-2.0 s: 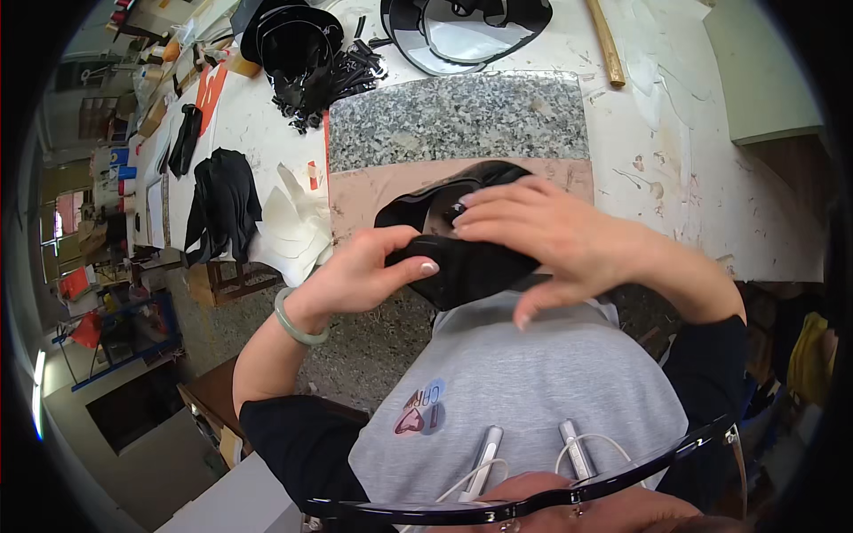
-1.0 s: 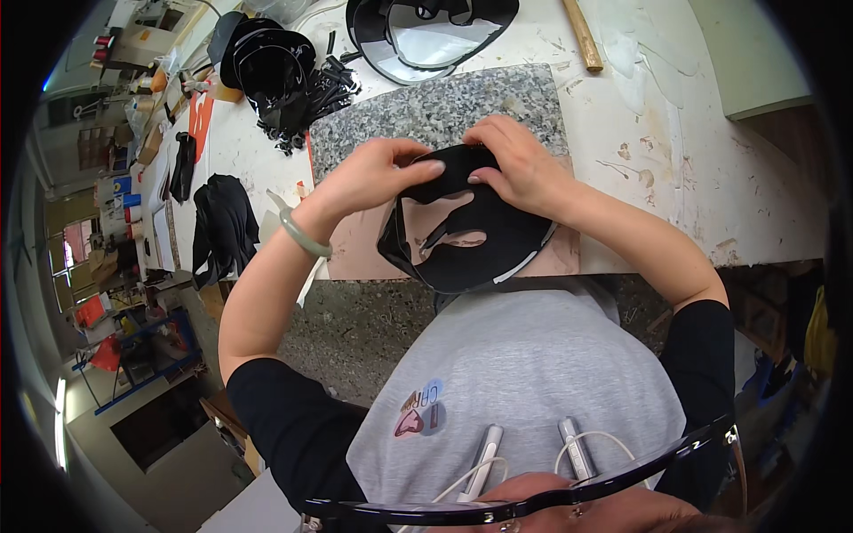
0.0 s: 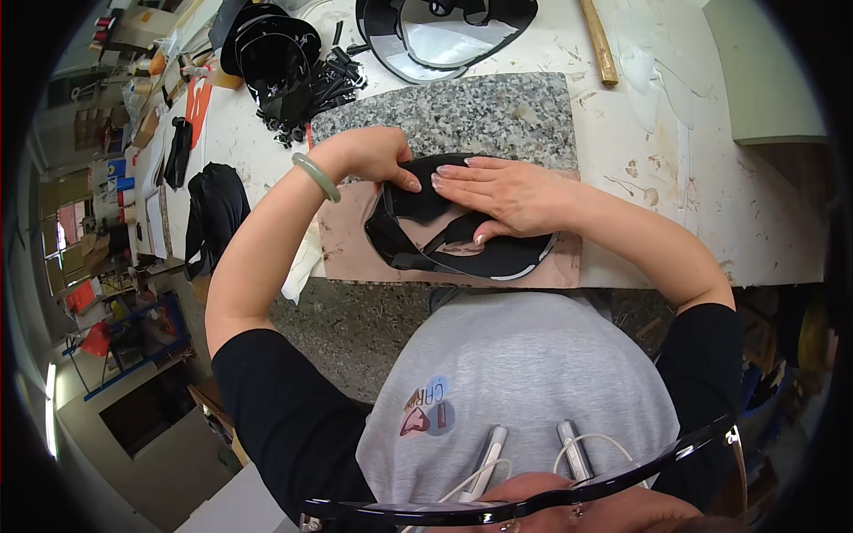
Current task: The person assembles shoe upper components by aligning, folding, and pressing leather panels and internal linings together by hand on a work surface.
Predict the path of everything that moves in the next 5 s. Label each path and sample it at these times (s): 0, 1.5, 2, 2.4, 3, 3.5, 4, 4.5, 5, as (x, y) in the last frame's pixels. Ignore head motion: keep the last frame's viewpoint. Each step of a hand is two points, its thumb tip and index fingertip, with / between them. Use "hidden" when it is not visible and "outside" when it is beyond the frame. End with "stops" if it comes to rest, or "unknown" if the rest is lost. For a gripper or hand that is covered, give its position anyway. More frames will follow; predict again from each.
black patent shoe upper with black lining: (456, 221) (461, 231) (450, 214) (450, 216) (455, 220) (462, 227) (454, 224) (349, 199) (459, 208)
left hand: (421, 192)/(387, 180) (439, 191)/(425, 166) (416, 173)/(387, 171) (417, 164)/(399, 160) (425, 164)/(413, 153) (447, 176)/(441, 158) (384, 198)/(376, 178) (310, 262)/(324, 189) (427, 243)/(440, 200)
right hand: (478, 241)/(440, 186) (464, 205)/(451, 177) (474, 247)/(439, 194) (449, 246)/(419, 188) (460, 260)/(438, 196) (501, 293)/(490, 247) (450, 278)/(440, 233) (380, 285)/(381, 251) (502, 280)/(503, 257)

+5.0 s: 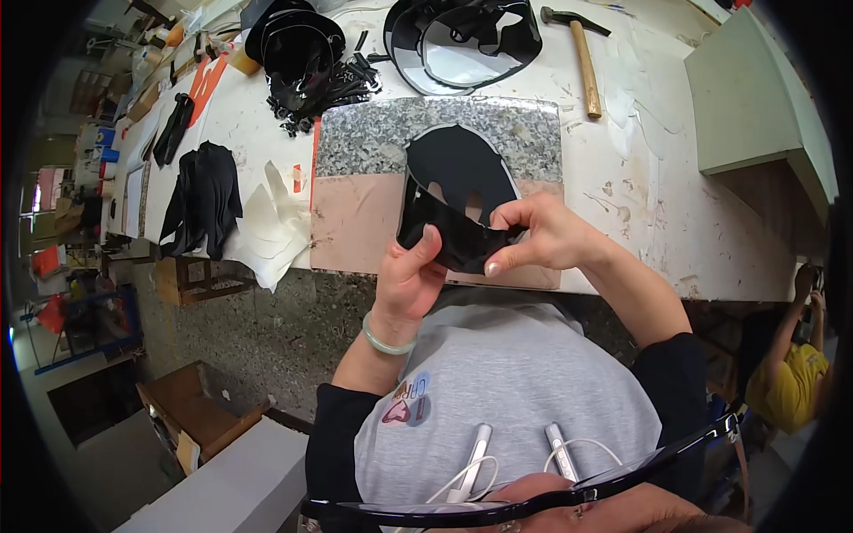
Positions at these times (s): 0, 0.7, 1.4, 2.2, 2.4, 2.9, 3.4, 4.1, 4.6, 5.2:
black patent shoe upper with black lining: (458, 203) (448, 173) (526, 141) (519, 158) (547, 188) (526, 229) (494, 182) (495, 222) (418, 230) (458, 180)
left hand: (428, 230)/(441, 195) (477, 253)/(467, 183) (496, 187)/(491, 173) (529, 225)/(509, 197) (453, 177)/(413, 81) (475, 209)/(517, 195) (405, 147)/(449, 143) (435, 149)/(476, 154) (443, 169)/(429, 123) (415, 198)/(442, 151)
right hand: (492, 274)/(493, 253) (487, 240)/(484, 233) (550, 167)/(526, 125) (589, 109)/(535, 78) (576, 124)/(519, 115) (538, 157)/(504, 144) (509, 146)/(503, 80) (498, 128)/(486, 113) (469, 129)/(463, 115) (493, 84)/(501, 77)

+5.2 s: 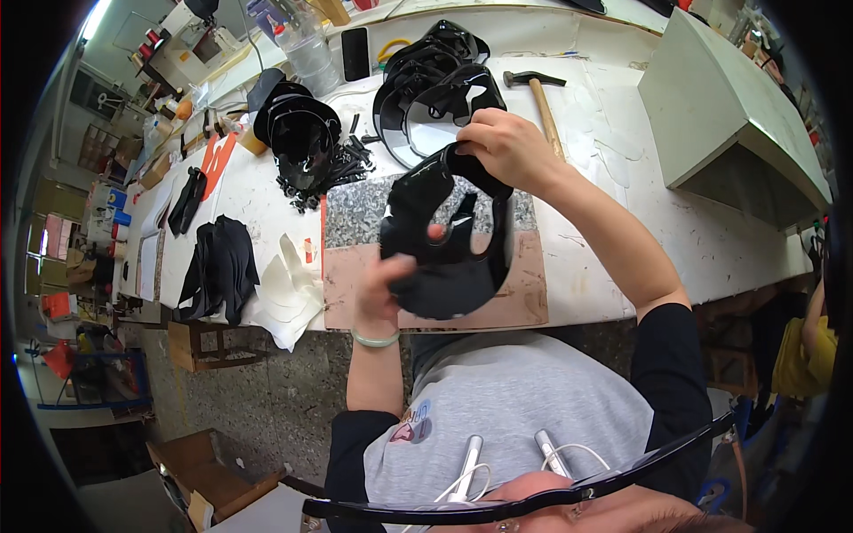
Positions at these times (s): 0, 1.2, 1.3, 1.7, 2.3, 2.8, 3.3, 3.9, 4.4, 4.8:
black patent shoe upper with black lining: (444, 237) (474, 251) (475, 269) (465, 279) (418, 209) (486, 235) (488, 245) (481, 155) outside outside
left hand: (409, 254)/(428, 215) (419, 253)/(435, 238) (425, 240)/(440, 229) (420, 224)/(435, 220) (396, 210)/(395, 186) (500, 326)/(491, 280) (459, 213)/(448, 204) (405, 168)/(410, 170) (470, 197)/(465, 184) (462, 206)/(459, 196)
right hand: (463, 152)/(469, 146) (542, 246)/(520, 216) (533, 259)/(506, 229) (528, 278)/(526, 267) (530, 164)/(512, 134) (511, 293)/(497, 262) (531, 314)/(516, 289) (514, 243)/(505, 234) outside/(615, 0) (605, 6)/(602, 12)

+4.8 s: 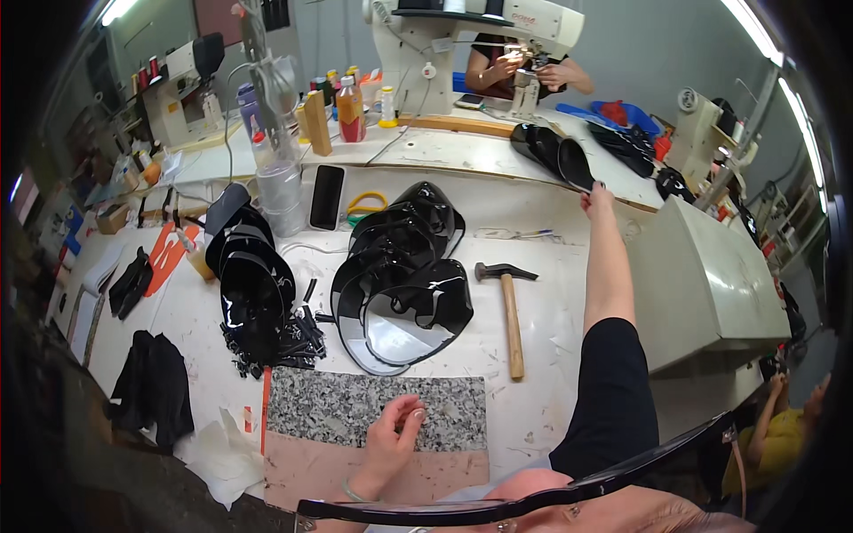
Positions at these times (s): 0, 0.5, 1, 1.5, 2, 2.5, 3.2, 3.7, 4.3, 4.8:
black patent shoe upper with white interior: (416, 314) (416, 314) (424, 299) (405, 401) (377, 432) (377, 432) (377, 432) (377, 432) (393, 420) (393, 465)
black fabric lining piece: (167, 386) (167, 386) (167, 386) (167, 386) (177, 373) (162, 366) (349, 438) (366, 492) (518, 510) (460, 505)
left hand: (416, 415)/(414, 401) (428, 416)/(427, 404) (292, 450)/(289, 433) (202, 423)/(190, 404) (177, 402)/(170, 393) (141, 394)/(151, 381) (315, 496)/(318, 450) (305, 488)/(352, 474) (353, 413)/(338, 387) (409, 507)/(461, 507)
right hand: (597, 174)/(591, 181) (575, 179)/(586, 186) (453, 248)/(459, 215) (416, 349)/(428, 311) (193, 402)/(184, 389) (151, 401)/(149, 385) (368, 433)/(356, 408) (416, 510)/(446, 430) (532, 495)/(518, 485) (483, 513)/(467, 501)

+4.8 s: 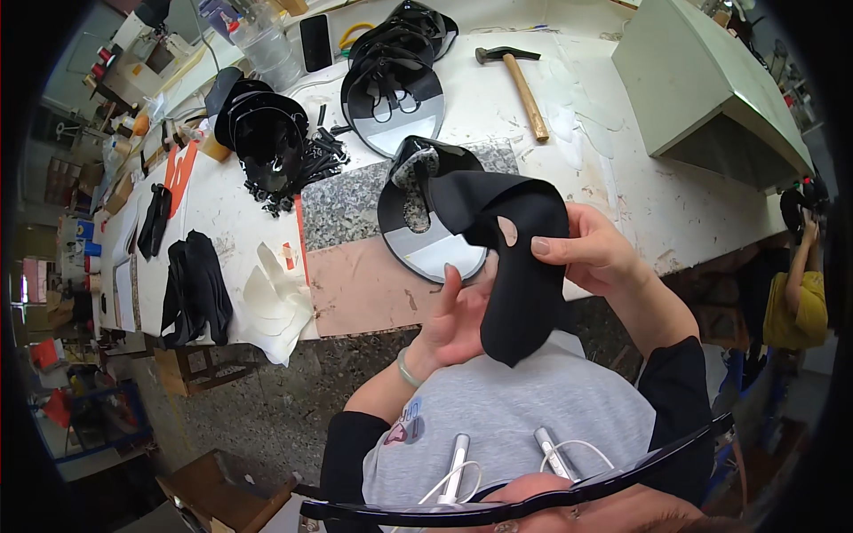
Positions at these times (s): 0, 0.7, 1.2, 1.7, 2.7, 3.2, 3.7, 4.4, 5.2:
black patent shoe upper with white interior: (426, 213) (426, 213) (426, 213) (426, 213) (426, 213) (426, 213) (426, 213) (434, 214) (453, 204)
black fabric lining piece: (513, 253) (436, 204) (440, 213) (440, 216) (440, 220) (434, 215) (433, 214) (432, 213) (452, 242)
left hand: (461, 273)/(517, 273) (415, 241)/(399, 228) (418, 248)/(389, 232) (418, 252)/(387, 229) (412, 240)/(382, 218) (389, 219)/(377, 214) (388, 220)/(375, 210) (389, 211)/(377, 200) (421, 232)/(425, 213)
right hand: (537, 236)/(518, 235) (469, 222)/(471, 199) (470, 230)/(479, 211) (469, 229)/(486, 211) (494, 212)/(506, 193) (446, 310)/(435, 256) (439, 277)/(432, 232) (458, 320)/(443, 274) (417, 131)/(413, 91)

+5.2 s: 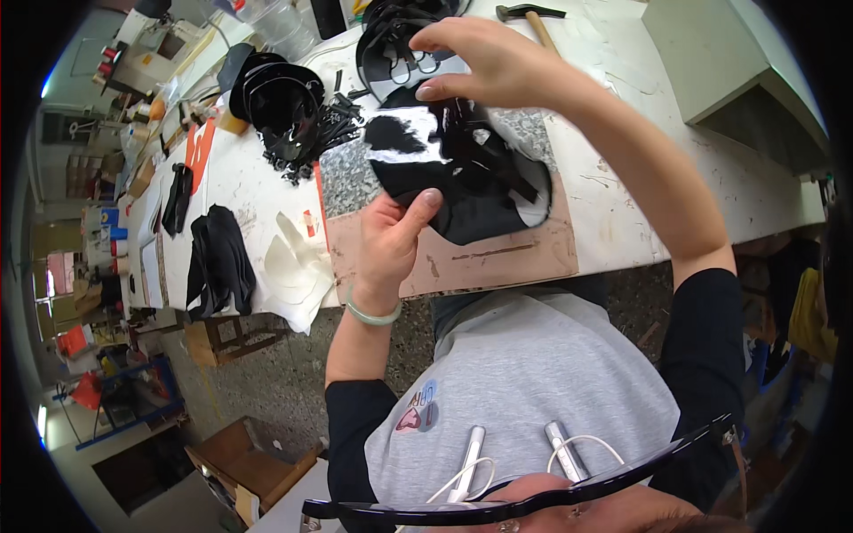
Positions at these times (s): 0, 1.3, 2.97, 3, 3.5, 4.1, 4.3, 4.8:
black patent shoe upper with white interior: (456, 167) (429, 194) (436, 222) (437, 221) (453, 221) (437, 215) (434, 214) (421, 229)
black fabric lining piece: (473, 207) (473, 224) (451, 251) (451, 251) (444, 224) (434, 218) (431, 222) (423, 232)
left hand: (437, 197)/(443, 175) (432, 246)/(414, 209) (421, 241)/(420, 214) (424, 241)/(424, 215) (421, 242)/(426, 224) (392, 233)/(401, 222) (399, 245)/(414, 224) (386, 252)/(394, 234)
right hand: (427, 88)/(421, 47) (480, 281)/(492, 273) (470, 259)/(485, 250) (467, 258)/(482, 248) (477, 254)/(493, 245) (475, 272)/(489, 252) (470, 278)/(480, 259) (469, 299)/(451, 252)

